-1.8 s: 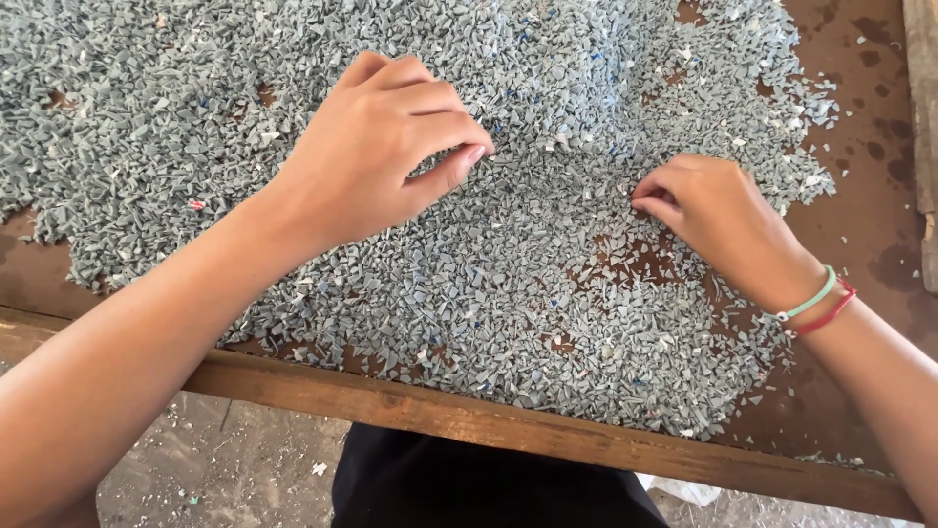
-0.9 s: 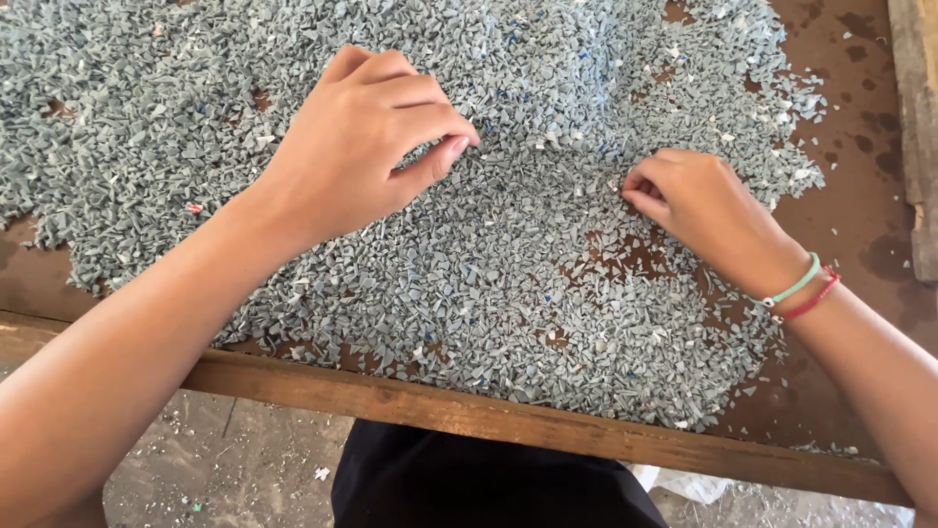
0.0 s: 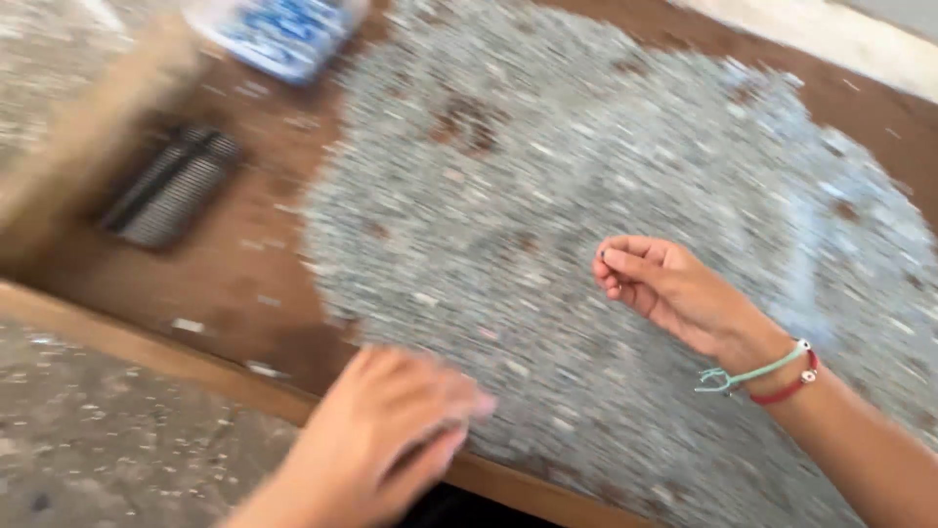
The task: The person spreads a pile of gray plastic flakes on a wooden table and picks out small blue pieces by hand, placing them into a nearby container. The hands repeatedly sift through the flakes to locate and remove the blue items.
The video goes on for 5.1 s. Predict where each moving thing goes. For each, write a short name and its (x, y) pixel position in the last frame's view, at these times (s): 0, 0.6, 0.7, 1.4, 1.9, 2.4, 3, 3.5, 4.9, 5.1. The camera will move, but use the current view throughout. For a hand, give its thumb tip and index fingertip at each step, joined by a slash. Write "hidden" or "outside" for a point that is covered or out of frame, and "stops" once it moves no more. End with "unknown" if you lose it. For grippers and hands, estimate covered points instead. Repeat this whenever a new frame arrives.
pile of gray plastic flakes: (616, 235) (616, 235) (616, 235) (616, 235) (616, 235) (585, 255) (683, 259) (649, 263) (794, 286) (815, 294)
left hand: (466, 438)/(492, 417) (54, 450)/(136, 428) (27, 453)/(130, 433) outside/(387, 503) (632, 484)/(665, 469) (856, 366)/(860, 296) outside outside outside outside
right hand: (609, 260)/(600, 264) (324, 44)/(342, 45) (300, 10)/(317, 10) outside/(331, 3) (916, 294)/(900, 292) outside outside outside outside outside

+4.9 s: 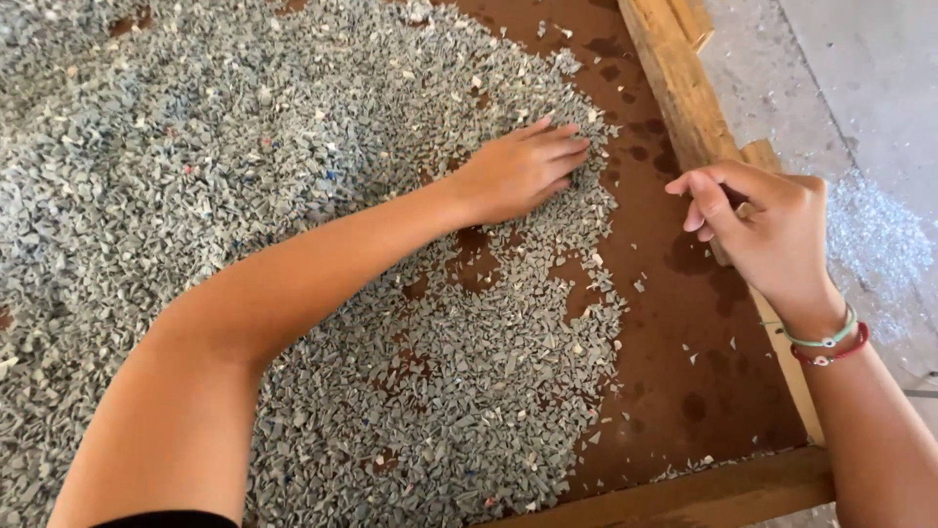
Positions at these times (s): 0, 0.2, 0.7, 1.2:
left hand: (570, 181)/(588, 148) (581, 188)/(577, 195) (569, 172)/(575, 180) (584, 162)/(569, 171)
right hand: (695, 176)/(676, 192) (692, 184)/(673, 197) (700, 170)/(683, 188) (740, 161)/(723, 179)

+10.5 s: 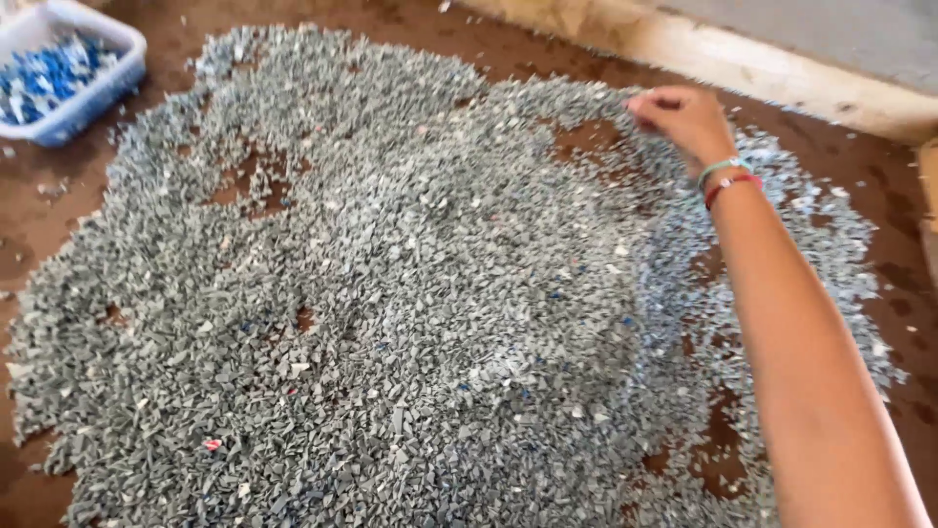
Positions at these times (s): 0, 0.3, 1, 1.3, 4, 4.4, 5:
pile of gray plastic flakes: (432, 301) (432, 301) (435, 303) (447, 280) (492, 287) stops
right hand: (629, 104)/(630, 106) (697, 161)/(681, 158) outside (911, 454)/(911, 455) unknown

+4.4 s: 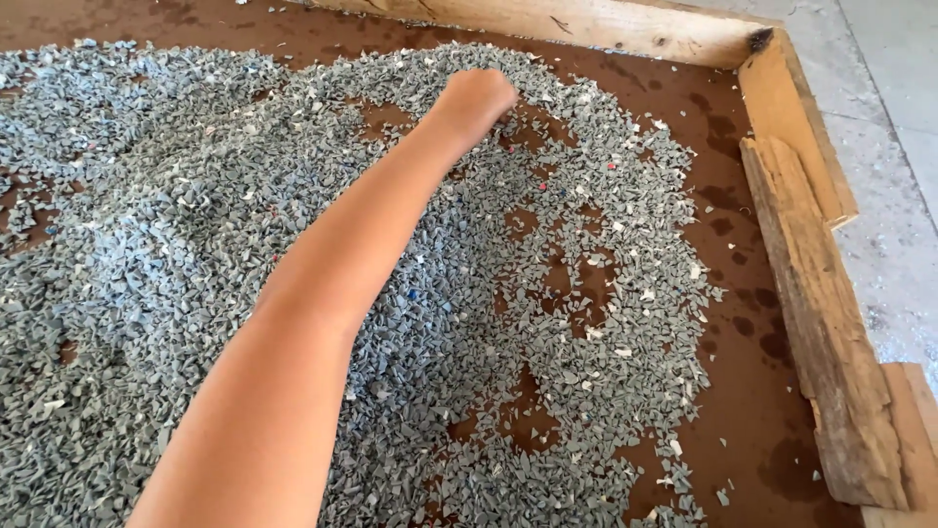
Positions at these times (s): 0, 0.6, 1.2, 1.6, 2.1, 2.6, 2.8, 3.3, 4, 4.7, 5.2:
small blue plastic pieces: hidden hidden (658, 447) (663, 438) (668, 435) (671, 427) (673, 427) (675, 423) (658, 436) stops
left hand: (486, 98)/(487, 120) (613, 442)/(630, 477) (624, 269)/(644, 285) (575, 192)/(575, 196) (556, 172)/(552, 195) (551, 178)/(560, 198) (553, 170)/(552, 196) (540, 168)/(546, 192) (683, 348)/(691, 364) (535, 185)/(532, 192) (462, 196)/(465, 202)
right hand: outside (618, 443)/(580, 429) (655, 411)/(627, 406) (676, 389)/(625, 392) (688, 379)/(629, 386) (691, 374)/(633, 380) (693, 373)/(635, 380) (694, 370)/(638, 376) (707, 369)/(608, 385) (687, 382)/(612, 387) (687, 378)/(619, 384)

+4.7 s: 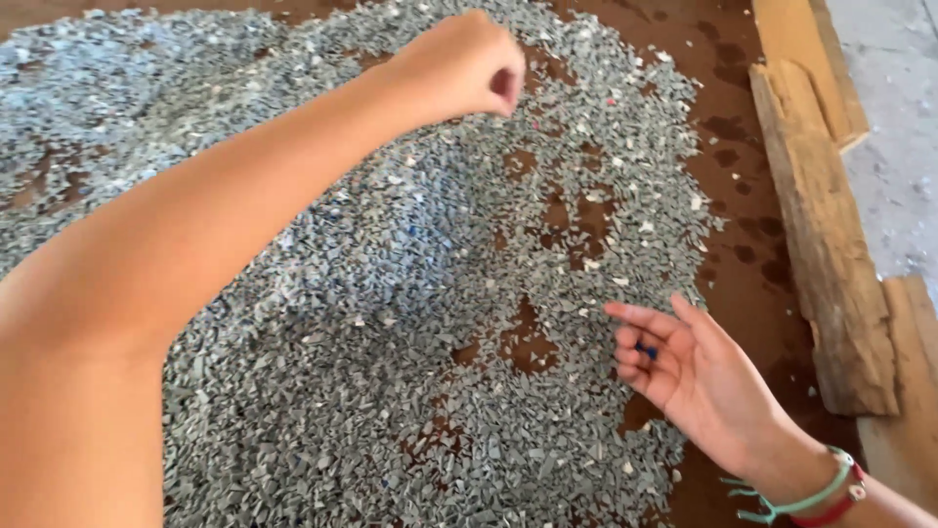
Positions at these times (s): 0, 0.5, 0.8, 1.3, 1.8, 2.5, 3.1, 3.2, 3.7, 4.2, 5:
small blue plastic pieces: (648, 351) (650, 347) (653, 345) (656, 342) (657, 342) (658, 342) (660, 340) stops
left hand: (523, 111)/(521, 118) (458, 134)/(462, 140) (467, 149)/(460, 142) (457, 131)/(462, 129) (460, 142)/(464, 142) (451, 152)/(457, 148) (443, 118)/(448, 134) (444, 128)/(448, 139) (462, 129)/(467, 132) (486, 64)/(475, 101) (486, 142)/(488, 144)
right hand: (674, 293)/(604, 306) (674, 291)/(612, 304) (677, 289)/(615, 302) (680, 287)/(617, 298) (679, 287)/(617, 299) (681, 288)/(618, 299) (682, 283)/(621, 292) stops

